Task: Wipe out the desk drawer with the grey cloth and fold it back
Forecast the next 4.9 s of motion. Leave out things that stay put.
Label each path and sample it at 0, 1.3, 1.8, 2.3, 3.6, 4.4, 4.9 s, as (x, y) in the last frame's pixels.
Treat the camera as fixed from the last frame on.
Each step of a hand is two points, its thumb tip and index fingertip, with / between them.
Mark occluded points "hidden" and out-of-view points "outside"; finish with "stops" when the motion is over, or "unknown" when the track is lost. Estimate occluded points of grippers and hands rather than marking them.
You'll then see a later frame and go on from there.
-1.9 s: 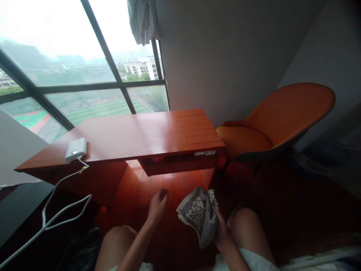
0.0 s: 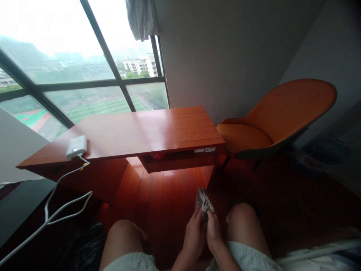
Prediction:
grey patterned cloth: (204, 205) (193, 224) (191, 226) (192, 231) (191, 231) (161, 121) (180, 135)
left hand: (204, 223)/(206, 206) (184, 215)/(185, 206) (189, 220)/(188, 208) (191, 224)/(190, 209) (180, 210)/(184, 209) (166, 134)/(164, 129) (194, 153)/(193, 138)
right hand: (208, 207)/(204, 205) (206, 203)/(205, 202) (197, 214)/(195, 206) (193, 213)/(185, 212) (200, 206)/(199, 207) (205, 203)/(203, 199) (203, 206)/(200, 203)

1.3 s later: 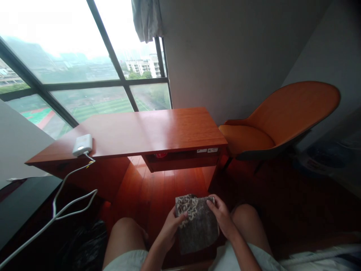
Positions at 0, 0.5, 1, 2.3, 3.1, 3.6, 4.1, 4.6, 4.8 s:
grey patterned cloth: (196, 223) (194, 225) (195, 229) (194, 230) (165, 120) (184, 135) (184, 137) (183, 135) (181, 134)
left hand: (187, 213)/(188, 205) (192, 218)/(191, 207) (194, 223)/(193, 208) (183, 208)/(187, 208) (171, 133)/(169, 129) (197, 153)/(197, 138) (176, 150)/(179, 139) (186, 150)/(195, 141) (186, 148)/(193, 140)
right hand: (209, 202)/(208, 202) (200, 213)/(197, 206) (195, 212)/(188, 211) (203, 205)/(202, 206) (208, 202)/(205, 198) (205, 206)/(203, 203) (203, 211)/(200, 207) (203, 217)/(200, 213) (203, 218)/(200, 214)

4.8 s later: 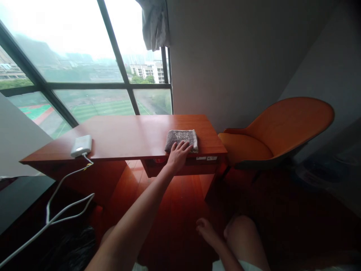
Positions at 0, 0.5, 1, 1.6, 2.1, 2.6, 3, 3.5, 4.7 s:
left hand: (186, 155)/(193, 147) (189, 218)/(197, 207) (184, 241)/(186, 236) (183, 234)/(185, 220) (184, 237)/(186, 223) (185, 237)/(186, 224) stops
right hand: (199, 229)/(197, 225) (197, 219)/(194, 217) (182, 246)/(180, 231) (188, 229)/(185, 220) (187, 232)/(184, 223) stops

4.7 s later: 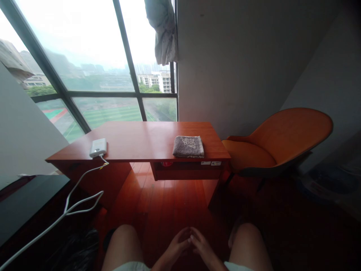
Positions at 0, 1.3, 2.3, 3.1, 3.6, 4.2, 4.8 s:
left hand: (191, 238)/(191, 229) (194, 248)/(197, 237) (195, 250)/(198, 239) (192, 244)/(194, 236) (193, 244)/(194, 230) stops
right hand: (193, 234)/(189, 228) (198, 244)/(194, 235) (197, 244)/(194, 236) (192, 239)/(191, 233) (193, 239)/(191, 230) stops

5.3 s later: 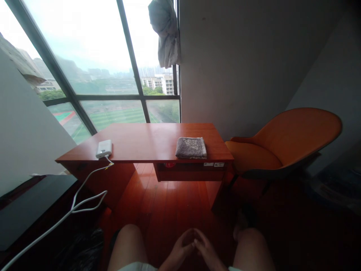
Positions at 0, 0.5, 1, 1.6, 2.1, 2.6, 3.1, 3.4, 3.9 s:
left hand: (195, 245)/(196, 231) (195, 244)/(195, 230) (196, 248)/(198, 238) (196, 250)/(199, 242) stops
right hand: (196, 239)/(194, 230) (196, 239)/(194, 230) (198, 239)/(196, 234) (198, 237)/(194, 238) (198, 238)/(193, 240) (198, 238)/(194, 245) (197, 238)/(195, 246) (197, 240)/(193, 240) (198, 240)/(193, 241)

